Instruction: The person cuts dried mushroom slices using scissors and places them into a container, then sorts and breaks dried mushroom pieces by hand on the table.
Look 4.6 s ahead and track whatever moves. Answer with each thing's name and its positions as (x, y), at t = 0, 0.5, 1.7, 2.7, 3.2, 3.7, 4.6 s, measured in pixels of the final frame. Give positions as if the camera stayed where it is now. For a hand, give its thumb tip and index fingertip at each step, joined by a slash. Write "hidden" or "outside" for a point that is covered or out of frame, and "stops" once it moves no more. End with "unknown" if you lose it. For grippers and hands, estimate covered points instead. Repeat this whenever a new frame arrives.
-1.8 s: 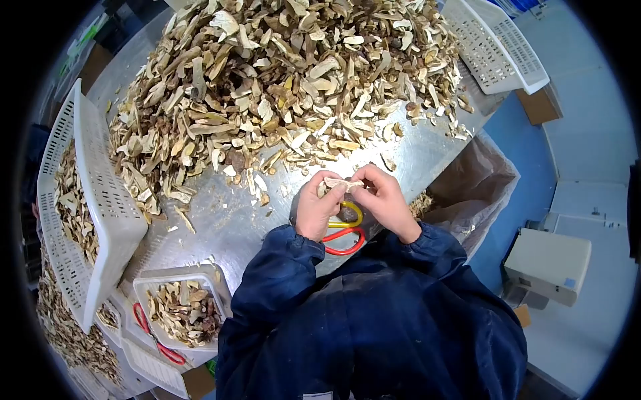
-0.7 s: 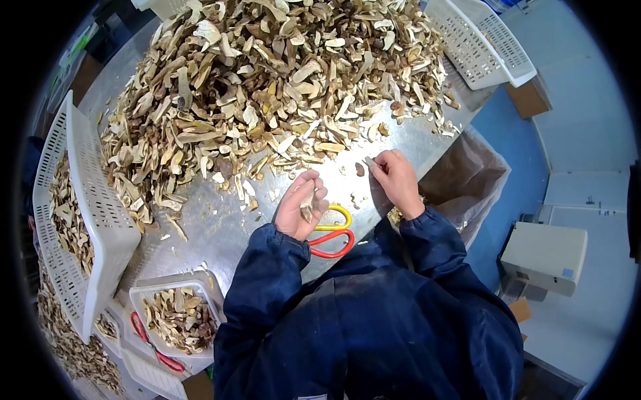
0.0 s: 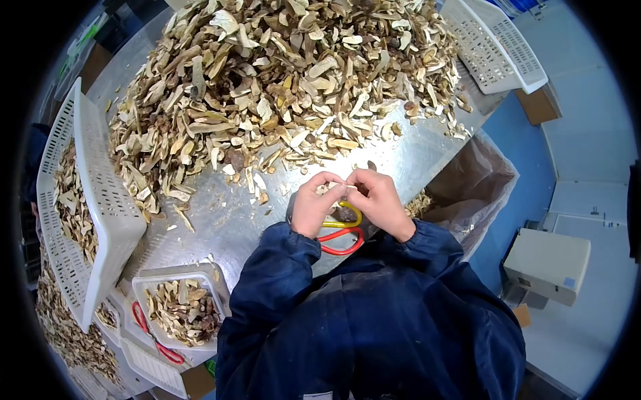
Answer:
handful of dried mushroom pieces: (327, 189) (320, 199) (325, 189) (321, 194) (317, 195) (326, 188) (336, 202)
left hand: (343, 186)/(341, 185) (322, 178)/(322, 174) (313, 169)/(330, 160) (313, 172)/(321, 168) (309, 172)/(316, 169) (327, 178)/(331, 169) (349, 202)/(356, 194)
right hand: (348, 188)/(351, 187) (409, 147)/(402, 148) (377, 148)/(380, 141) (418, 113)/(413, 122) (389, 113)/(394, 110) (341, 169)/(343, 174) (350, 179)/(348, 188)

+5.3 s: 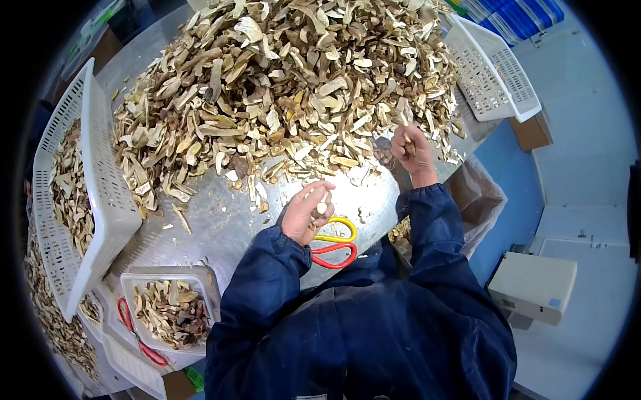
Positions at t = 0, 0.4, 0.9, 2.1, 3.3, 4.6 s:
handful of dried mushroom pieces: (319, 209) (310, 209) (310, 206) (334, 228) (297, 200) (294, 196)
left hand: (320, 187)/(331, 187) (308, 183)/(322, 182) (306, 184)/(320, 182) (343, 222)/(355, 221) (289, 179)/(296, 176) (282, 178)/(287, 174)
right hand: (404, 129)/(405, 136) (366, 135)/(367, 138) (366, 163)/(370, 149) (334, 196)/(334, 202) (340, 260)/(341, 251) (346, 173)/(356, 171)

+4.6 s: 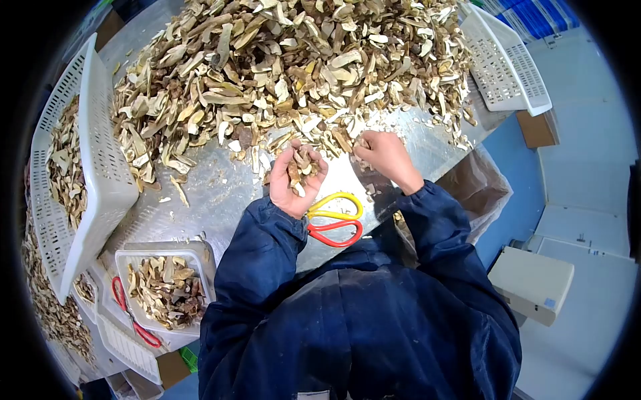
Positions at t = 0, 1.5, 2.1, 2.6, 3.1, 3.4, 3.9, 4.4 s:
handful of dried mushroom pieces: (301, 168) (304, 172) (314, 171) (311, 174) (314, 175) (315, 174) (322, 180) (303, 199)
left hand: (289, 149)/(295, 144) (293, 151)/(301, 144) (303, 152)/(311, 147) (305, 154)/(313, 143) (306, 155)/(315, 143) (306, 154)/(318, 142) (308, 165)/(321, 150) (284, 186)/(296, 167)
right hand: (356, 148)/(365, 147) (345, 135)/(350, 131) (359, 147)/(350, 153) (381, 132)/(383, 129) (383, 123)/(382, 127) (364, 117)/(354, 109) (373, 116)/(336, 125) (320, 185)/(308, 169)

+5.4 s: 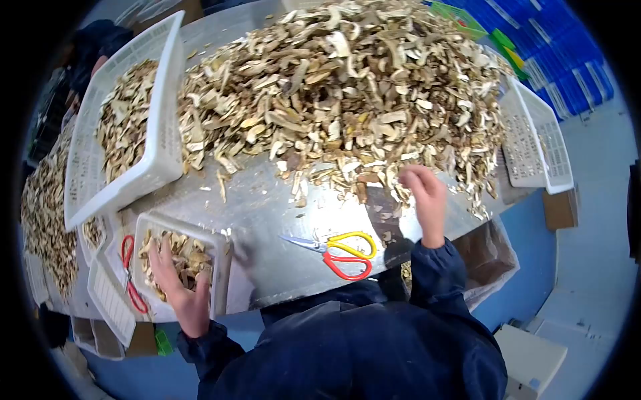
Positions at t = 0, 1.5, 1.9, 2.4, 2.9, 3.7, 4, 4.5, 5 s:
small bunch of dried mushroom slices: hidden (331, 238) (336, 233) hidden hidden (347, 204) (334, 209) (299, 204) (319, 210)
left hand: (206, 273)/(170, 242) (350, 226)/(365, 236) (346, 213)/(358, 231) (344, 211)/(353, 214) (357, 239)/(355, 237) (337, 203)/(345, 198) (334, 201)/(337, 204) (297, 185)/(299, 195) (318, 190)/(333, 181)
right hand: (408, 175)/(403, 171) (361, 178)/(362, 176) (360, 197)/(363, 196) (351, 216)/(355, 215) (362, 226)/(363, 238) (357, 210)/(355, 213) (351, 218)/(346, 221) (367, 200)/(366, 200) (365, 202)/(365, 197)

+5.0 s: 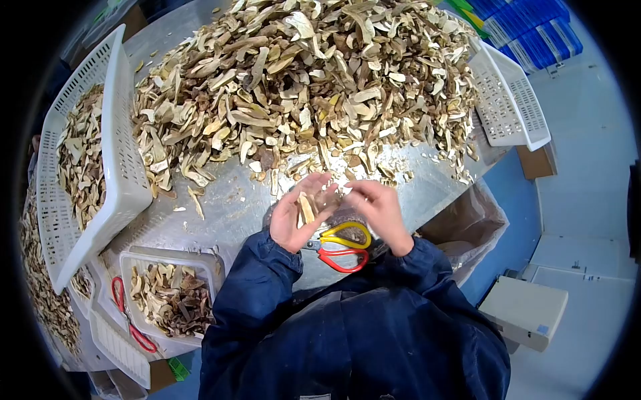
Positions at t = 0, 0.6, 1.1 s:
left hand: (301, 188)/(315, 175) (307, 192)/(321, 189) (316, 197)/(324, 198)
right hand: (354, 192)/(352, 186) (365, 154)/(369, 158) (354, 173)/(360, 175)

